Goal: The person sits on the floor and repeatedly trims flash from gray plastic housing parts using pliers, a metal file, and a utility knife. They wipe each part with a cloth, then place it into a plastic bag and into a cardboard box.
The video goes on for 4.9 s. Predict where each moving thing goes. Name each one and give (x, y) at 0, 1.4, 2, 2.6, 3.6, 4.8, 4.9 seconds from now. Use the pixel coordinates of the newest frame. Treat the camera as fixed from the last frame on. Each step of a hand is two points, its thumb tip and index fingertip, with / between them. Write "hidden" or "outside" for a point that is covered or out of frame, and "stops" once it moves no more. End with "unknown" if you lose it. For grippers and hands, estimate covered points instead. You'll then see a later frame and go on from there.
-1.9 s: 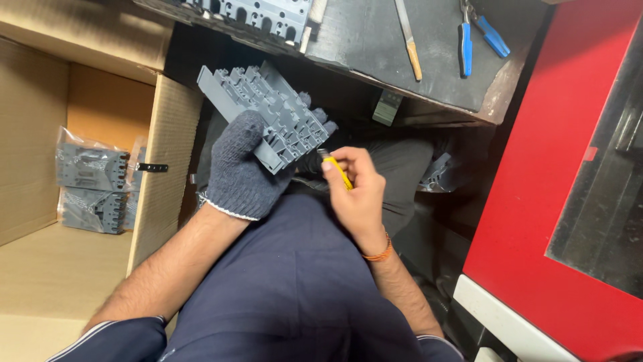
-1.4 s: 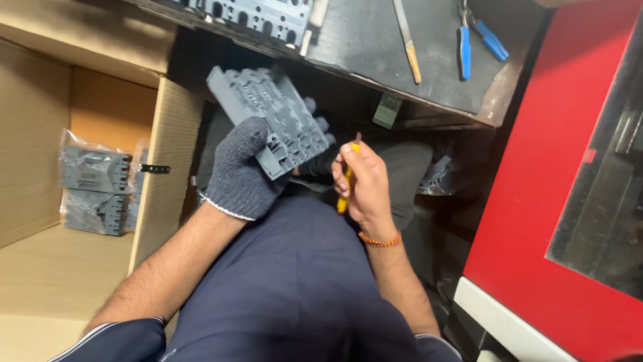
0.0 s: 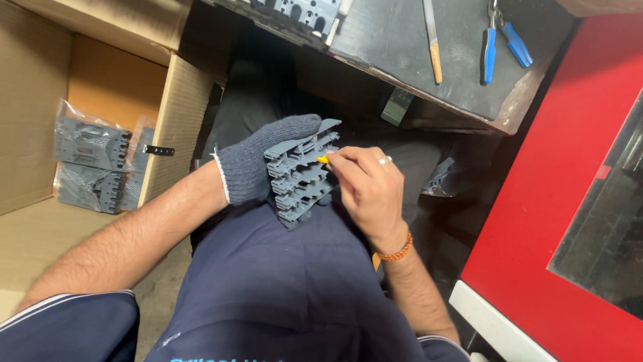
gray plastic housing: (299, 173) (308, 135) (312, 145) (376, 147) outside hidden hidden
yellow utility knife: (325, 159) (316, 173) (444, 78) (471, 42) stops
left hand: (312, 120)/(327, 135) (298, 205)/(309, 120) (294, 148)/(324, 91) (336, 119)/(351, 142) outside (538, 80)/(493, 66) (501, 174)/(476, 158)
right hand: (334, 165)/(333, 155) (331, 182)/(334, 173) (448, 85)/(461, 75) (367, 159)/(396, 124) (409, 150)/(412, 151) (406, 234)/(414, 230) (385, 250)/(391, 244)

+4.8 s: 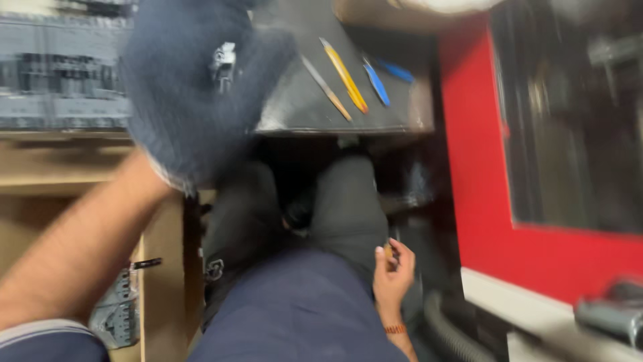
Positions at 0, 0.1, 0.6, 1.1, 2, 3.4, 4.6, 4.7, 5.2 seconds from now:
black earbud case: hidden hidden hidden hidden hidden hidden (401, 280) (391, 254) (327, 225)
clear plastic case lid: hidden hidden hidden hidden hidden hidden (401, 276) (391, 251) (327, 222)
red rubber band: hidden hidden hidden hidden hidden hidden (402, 274) (392, 248) hidden
left hand: (307, 122)/(282, 125) (353, 180)/(335, 177) (367, 253)/(370, 246) (382, 282)/(374, 270) (412, 306)/(414, 300) (395, 305)/(397, 302) (382, 233)/(384, 219) (371, 217)/(369, 211) (321, 205)/(328, 204)
right hand: (381, 250)/(387, 243) (374, 273)/(377, 265) (364, 297)/(364, 285) (392, 288)/(397, 281) (356, 286)/(362, 277) (356, 269)/(363, 258) (405, 284)/(405, 266) (397, 257)/(397, 243) (327, 224)/(331, 205)

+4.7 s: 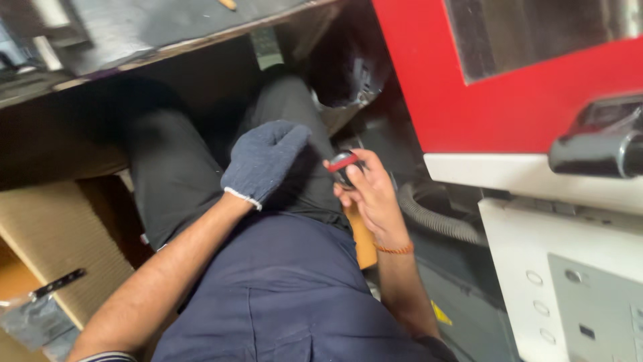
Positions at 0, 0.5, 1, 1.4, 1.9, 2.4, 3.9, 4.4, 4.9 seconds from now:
black earbud case: (346, 169) (259, 167) (245, 171) (227, 154) (203, 150) (203, 151) (219, 139) (212, 142) (208, 139)
clear plastic case lid: (345, 166) (259, 163) (245, 168) (233, 148) (171, 60) (143, 40) hidden hidden hidden
red rubber band: (344, 163) hidden hidden hidden (178, 163) (186, 164) (191, 147) (183, 151) (178, 151)
left hand: (304, 138)/(303, 133) (237, 146)/(250, 143) (225, 150)/(226, 139) (199, 144)/(221, 146) (202, 163)/(200, 139) (211, 162)/(204, 142) (223, 154)/(212, 128) (220, 154)/(208, 131) (212, 155)/(201, 128)
right hand: (351, 170)/(348, 156) (259, 166)/(256, 142) (241, 186)/(239, 159) (240, 149)/(235, 140) (183, 69)/(184, 48) (204, 151)/(203, 135) unknown

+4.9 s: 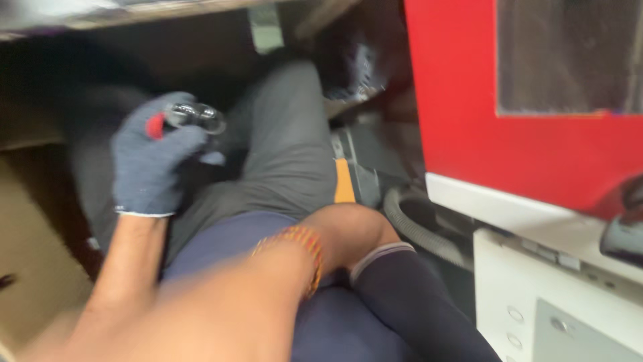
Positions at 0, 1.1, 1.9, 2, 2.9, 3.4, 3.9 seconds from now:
black earbud case: (194, 118) (201, 129) (238, 130) (240, 135) (230, 138) (236, 145) (251, 158)
clear plastic case lid: hidden (200, 125) (236, 128) (238, 133) (228, 136) (235, 144) (250, 157)
red rubber band: (155, 126) (162, 141) (188, 139) (183, 134) (227, 134) (230, 142) (252, 154)
left hand: (196, 137)/(187, 103) (205, 151)/(186, 113) (174, 123)/(194, 107) (165, 121)/(188, 103) (198, 132)/(211, 124) (211, 139)/(215, 138) (233, 144)/(242, 149)

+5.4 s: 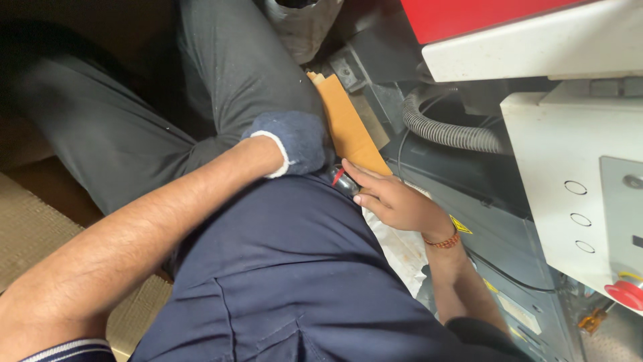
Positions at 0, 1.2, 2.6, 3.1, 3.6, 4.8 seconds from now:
left hand: (324, 160)/(316, 157) (331, 169)/(325, 161) (75, 76)/(77, 78) (76, 78)/(77, 79) (76, 80)/(79, 81) (96, 87)/(97, 87)
right hand: (354, 191)/(342, 153) (352, 173)/(338, 138) (220, 34)/(231, 26) (224, 34)/(236, 28) (218, 33)/(221, 10) (212, 61)/(219, 38)

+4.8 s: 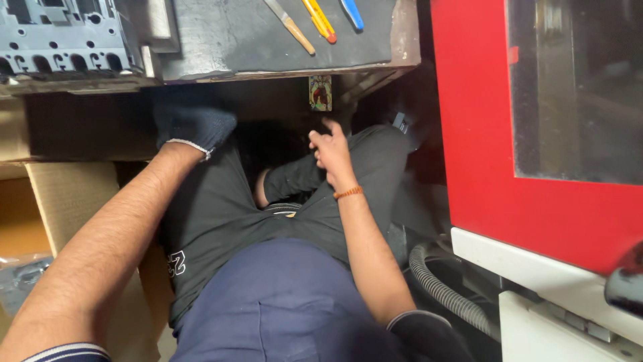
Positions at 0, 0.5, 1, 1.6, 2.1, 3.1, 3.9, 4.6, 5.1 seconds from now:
yellow utility knife: (320, 19) (320, 19) (320, 19) (320, 19) (320, 19) (320, 19) outside outside outside
metal file with wooden handle: (289, 24) (289, 24) (289, 24) (289, 24) (289, 24) (289, 24) (289, 24) (309, 0) outside
blue-handled pliers: (352, 13) (352, 13) (352, 13) (352, 13) (352, 13) (352, 13) (352, 13) outside outside
left hand: (228, 105)/(225, 102) (243, 123)/(231, 128) (262, 118)/(263, 117) (64, 100)/outside (288, 128)/(275, 130) (303, 132)/(292, 140) (300, 136)/(290, 143) (298, 137)/(292, 142) (300, 125)/(294, 129)
right hand: (311, 134)/(322, 120) (295, 151)/(307, 133) (282, 162)/(288, 140) (288, 155)/(289, 144) (281, 192)/(281, 185) (255, 233)/(261, 230) (285, 10)/outside outside outside

